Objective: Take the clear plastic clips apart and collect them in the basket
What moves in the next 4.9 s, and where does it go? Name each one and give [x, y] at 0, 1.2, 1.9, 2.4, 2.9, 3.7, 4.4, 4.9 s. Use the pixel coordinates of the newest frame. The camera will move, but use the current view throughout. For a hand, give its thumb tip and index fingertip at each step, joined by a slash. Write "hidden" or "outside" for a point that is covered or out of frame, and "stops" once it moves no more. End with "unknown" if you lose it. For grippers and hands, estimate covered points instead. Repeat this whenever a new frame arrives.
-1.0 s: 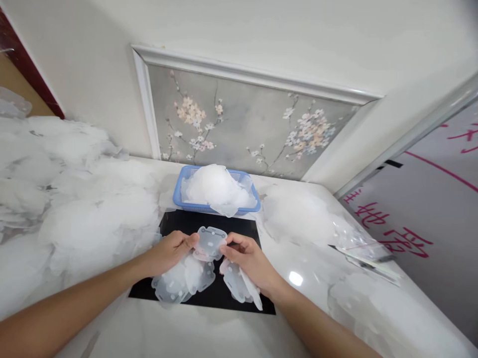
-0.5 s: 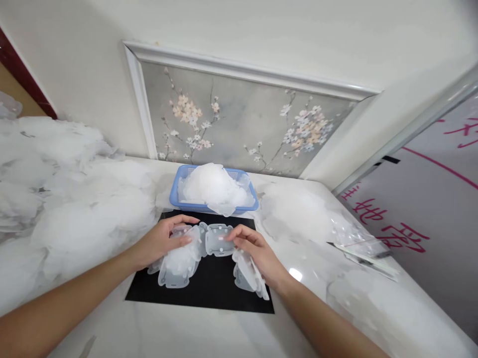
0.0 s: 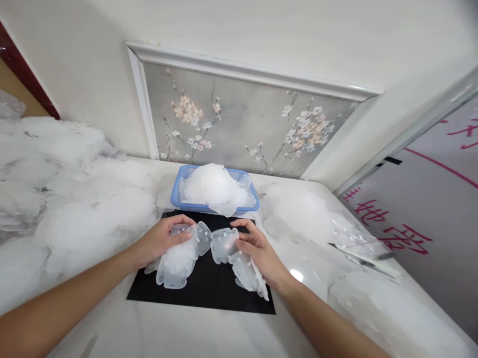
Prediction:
bunch of clear plastic clips: [180, 258] [182, 269] [185, 257] [189, 261] [184, 255] [172, 231] stops
stack of clear plastic clips: [249, 273] [248, 278] [238, 275] [231, 273] [249, 274] [248, 293] [267, 294] hidden
left hand: [196, 232]/[195, 228] [202, 236]/[203, 240] [192, 265]/[200, 217] [192, 270]/[203, 217] [188, 247]/[201, 223] [200, 239]/[194, 263] [200, 259]/[209, 250] [193, 233]/[195, 236]
right hand: [234, 239]/[232, 228] [221, 242]/[223, 249] [312, 200]/[314, 196] [199, 246]/[203, 243] [225, 242]/[234, 239] [219, 262]/[226, 258] [236, 262]/[242, 258] [370, 260]/[368, 252]

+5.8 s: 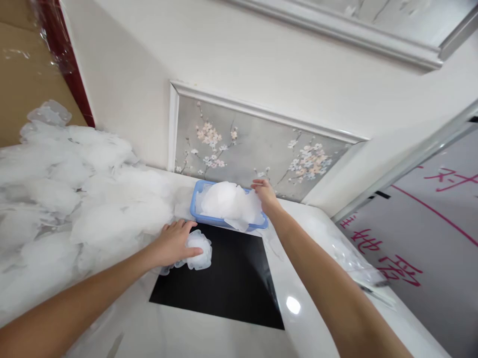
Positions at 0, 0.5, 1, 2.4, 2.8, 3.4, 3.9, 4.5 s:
bunch of clear plastic clips: [194, 251] [201, 249] [218, 263] [213, 254] [214, 255] [222, 260] [220, 268] [214, 259]
small stack of clear plastic clips: hidden hidden hidden [247, 254] [252, 263] [264, 273] [269, 277] [281, 276]
left hand: [199, 249]/[198, 228] [207, 251]/[207, 236] [223, 245]/[220, 245] [222, 239]/[221, 242] [221, 238]/[221, 242] [223, 264]/[234, 244] [225, 265]/[232, 243] [219, 253]/[221, 241]
right hand: [248, 187]/[248, 182] [263, 207]/[258, 195] [227, 268]/[235, 261] [256, 257]/[252, 247] [259, 252]/[257, 254] [253, 254]/[248, 249] [252, 249]/[256, 254] [263, 244]/[262, 247]

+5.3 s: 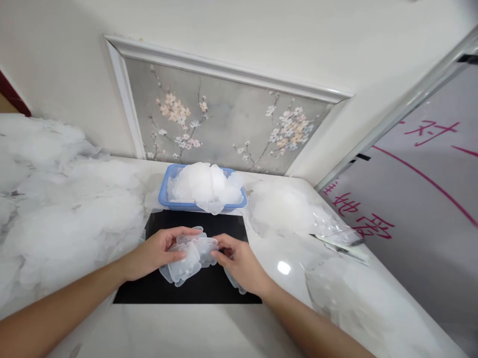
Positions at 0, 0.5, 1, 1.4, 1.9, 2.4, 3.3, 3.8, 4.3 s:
bunch of clear plastic clips: [184, 258] [173, 263] [176, 268] [176, 275] [175, 274] [174, 284] [171, 281] [178, 266] [188, 249]
small stack of clear plastic clips: [235, 279] [248, 266] [244, 274] [241, 280] [240, 271] [233, 282] [238, 278] [239, 270] [230, 257]
left hand: [191, 253]/[201, 232] [183, 256]/[197, 223] [183, 262]/[195, 219] [181, 272]/[200, 223] [188, 260]/[197, 221] [199, 260]/[201, 227] [188, 255]/[197, 228] [180, 261]/[184, 250] [191, 243]/[194, 234]
right hand: [214, 250]/[209, 245] [226, 236]/[224, 238] [276, 218]/[272, 216] [217, 246]/[213, 232] [216, 243]/[211, 235] [208, 248]/[206, 244] [215, 243]/[213, 241] [225, 243]/[229, 247] [231, 241]/[236, 244]

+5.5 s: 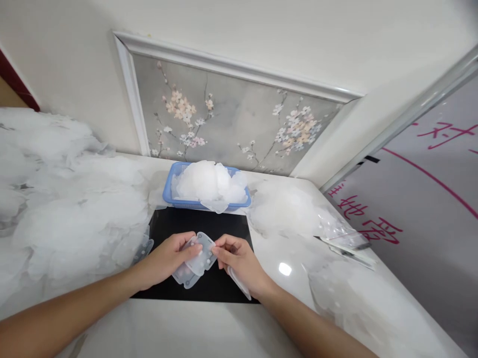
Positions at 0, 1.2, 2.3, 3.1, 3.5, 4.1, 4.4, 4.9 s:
bunch of clear plastic clips: [192, 262] [175, 252] [194, 246] hidden hidden hidden hidden hidden
small stack of clear plastic clips: [239, 281] [248, 269] [229, 264] [238, 304] [237, 281] stops
clear square plastic clip: hidden hidden hidden [204, 300] [206, 257] stops
left hand: [208, 244]/[200, 255] [189, 228]/[188, 244] [175, 207]/[202, 223] [196, 237]/[210, 252] [194, 238]/[202, 234] [194, 249]/[199, 233] [192, 249]/[198, 231] [192, 246]/[194, 221]
right hand: [210, 246]/[213, 253] [225, 237]/[235, 240] [223, 253]/[218, 240] [211, 291]/[216, 290] [215, 246]/[217, 252] [211, 250]/[214, 255] [213, 248]/[217, 254] [214, 250]/[221, 258]

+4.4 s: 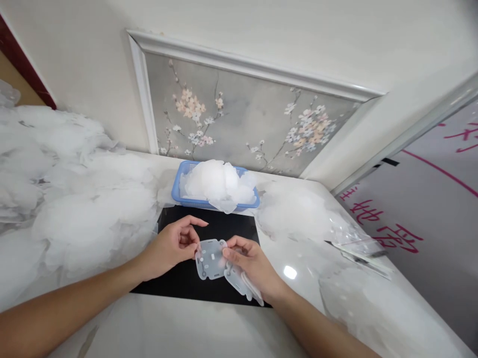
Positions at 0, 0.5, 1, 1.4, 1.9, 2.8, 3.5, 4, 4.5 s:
blue plastic basket: [216, 187] [216, 187] [216, 187] [216, 187] [216, 187] [214, 186] [358, 231] hidden outside
heap of clear plastic clips: [217, 182] [217, 182] [217, 182] [217, 182] [217, 182] [213, 182] [372, 213] hidden outside
small stack of clear plastic clips: [243, 282] [244, 283] [249, 283] [292, 305] hidden hidden hidden hidden hidden
clear square plastic clip: [211, 259] [211, 257] [217, 260] [259, 281] hidden hidden hidden hidden hidden
left hand: [200, 247]/[206, 229] [200, 244]/[202, 220] [207, 242]/[209, 220] [200, 233]/[204, 231] [196, 228]/[190, 247] [196, 232]/[197, 248] [253, 302]/[248, 294] outside outside
right hand: [222, 247]/[225, 253] [223, 249]/[229, 257] [227, 247]/[234, 255] [272, 271]/[278, 280] [335, 235]/[343, 246] [244, 184]/[244, 187] outside unknown

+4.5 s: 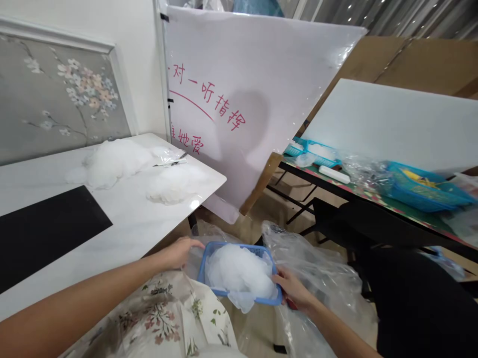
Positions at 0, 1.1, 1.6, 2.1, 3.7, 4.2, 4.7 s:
blue plastic basket: [240, 274] [239, 234] [160, 218] [29, 193] outside stops
clear plastic bag: [205, 249] [211, 255] [189, 265] hidden hidden hidden hidden
left hand: [199, 258]/[204, 251] [189, 265]/[194, 224] [159, 279]/[180, 256] outside unknown
right hand: [269, 276]/[272, 278] [251, 233]/[243, 232] unknown

